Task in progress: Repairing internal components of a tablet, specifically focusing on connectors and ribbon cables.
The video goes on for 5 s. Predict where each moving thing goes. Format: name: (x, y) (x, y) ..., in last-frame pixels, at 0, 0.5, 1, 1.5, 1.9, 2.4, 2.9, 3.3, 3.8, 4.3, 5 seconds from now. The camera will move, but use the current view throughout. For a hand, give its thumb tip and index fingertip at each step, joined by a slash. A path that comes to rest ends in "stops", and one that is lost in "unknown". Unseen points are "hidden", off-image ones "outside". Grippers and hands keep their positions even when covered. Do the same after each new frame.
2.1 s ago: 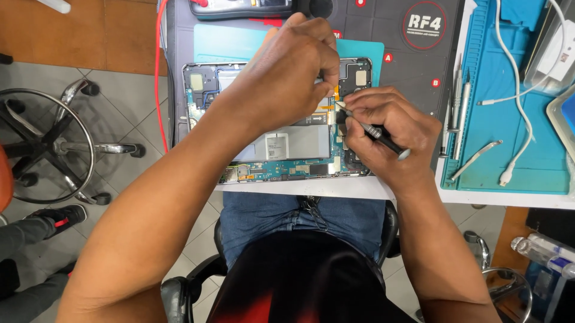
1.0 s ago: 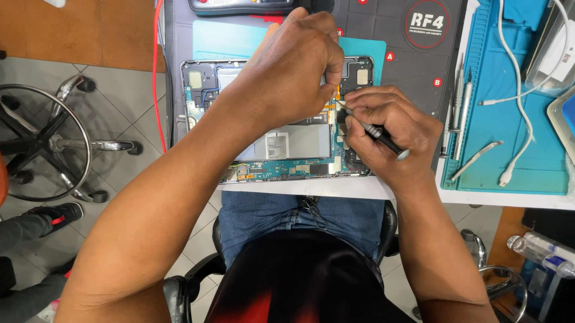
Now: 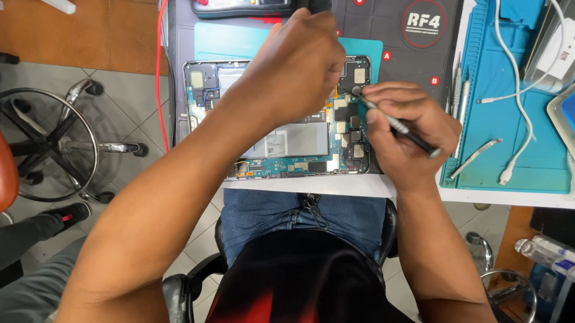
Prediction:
precision screwdriver: (397, 125) (385, 140) (396, 138) (396, 139) (397, 138) (396, 141) (391, 141) (384, 137) (360, 128) (352, 128) (354, 120)
left hand: (324, 69)/(322, 93) (325, 112)/(328, 104) (319, 118)/(331, 106) (312, 118)/(322, 110) (319, 119)/(327, 110) (304, 123)/(313, 112) stops
right hand: (371, 108)/(382, 111) (359, 125)/(369, 126) (370, 121)/(380, 126) (369, 121)/(379, 126) (372, 124)/(381, 126) (368, 126)/(379, 128) (364, 126)/(375, 128) (361, 142)/(356, 123) (350, 125)/(332, 118) (353, 123)/(333, 118) (350, 127)/(332, 117)

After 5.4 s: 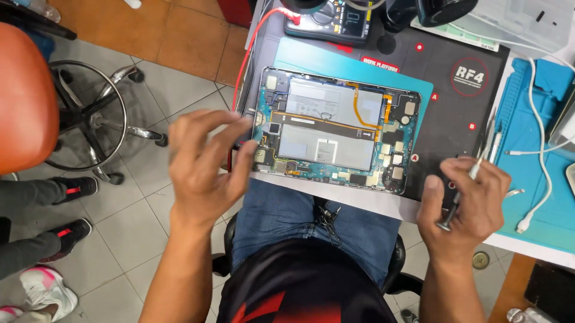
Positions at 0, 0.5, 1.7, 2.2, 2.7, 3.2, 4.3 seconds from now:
precision screwdriver: (462, 190) (447, 204) (474, 212) (462, 197) (449, 197) (449, 195) hidden
opened tablet: (333, 131) (342, 128) (358, 135) (354, 138) (353, 138) (352, 137) (349, 134)
left hand: (249, 136)/(248, 124) (275, 168)/(248, 145) (301, 181)/(271, 150) (320, 178)/(284, 121) (311, 136)/(299, 102) (315, 131)/(305, 105) (312, 132)/(305, 103)
right hand: (435, 176)/(442, 171) (391, 194)/(422, 196) (423, 192)/(432, 206) (421, 188)/(441, 183) (416, 185)/(435, 184) (417, 186)/(433, 184) (452, 132)/(446, 119)

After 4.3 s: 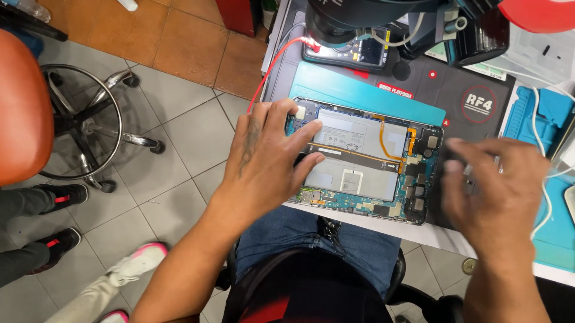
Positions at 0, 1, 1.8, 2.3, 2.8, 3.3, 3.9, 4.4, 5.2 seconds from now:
left hand: (320, 155)/(314, 127) (311, 165)/(297, 129) (305, 118)/(296, 119) (304, 117)/(296, 117) (305, 117)/(298, 120) (303, 117)/(297, 120) (306, 116)/(294, 116) (306, 114)/(296, 112) (293, 120)/(303, 113)
right hand: (457, 157)/(451, 144) (328, 124)/(315, 121) (329, 107)/(336, 107) (324, 106)/(333, 107) (324, 110)/(333, 110) (317, 119)/(330, 102) (314, 120)/(330, 104) (337, 131)/(349, 118) (428, 231)/(449, 228)

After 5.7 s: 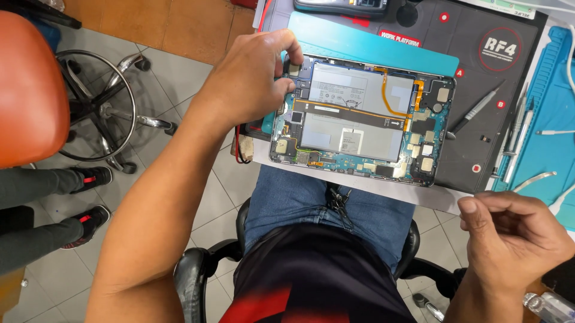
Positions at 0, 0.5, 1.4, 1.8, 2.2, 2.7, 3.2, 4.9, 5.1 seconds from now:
opened tablet: (362, 118) (362, 118) (360, 117) (360, 116) (365, 115) (363, 115) (374, 123) stops
left hand: (287, 85)/(295, 70) (287, 85)/(293, 69) (257, 94)/(294, 82) (299, 175)/(289, 146) (306, 155)/(311, 149) (292, 158)/(270, 135) (295, 159)/(276, 135) (343, 154)/(308, 114) (346, 158)/(308, 119)
right hand: (464, 194)/(481, 200) (463, 195)/(481, 198) (461, 190)/(480, 191) (435, 188)/(458, 188) (432, 186)/(452, 187) (417, 182)/(448, 176) (427, 192)/(453, 188) unknown

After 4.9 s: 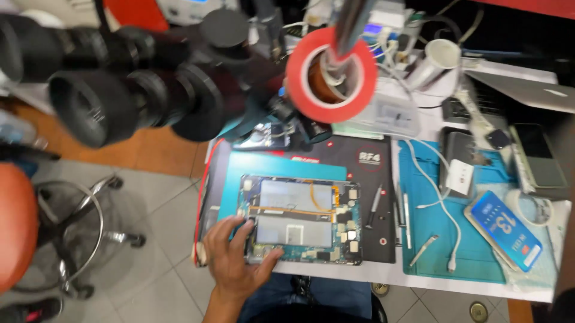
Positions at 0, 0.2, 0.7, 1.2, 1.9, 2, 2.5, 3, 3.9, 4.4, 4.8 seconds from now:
black plastic inner frame: hidden hidden hidden (396, 231) (271, 229) (262, 226) (219, 245) (205, 241) (273, 230) (286, 211) (287, 211)
left hand: (279, 249)/(249, 224) (279, 252)/(248, 228) (275, 260)/(242, 230) outside/(330, 269) (242, 251)/(254, 249) (224, 249)/(234, 247) (169, 262)/(182, 260) (156, 255)/(169, 255) (230, 221)/(241, 225) (249, 195)/(250, 181) (248, 195)/(250, 183)

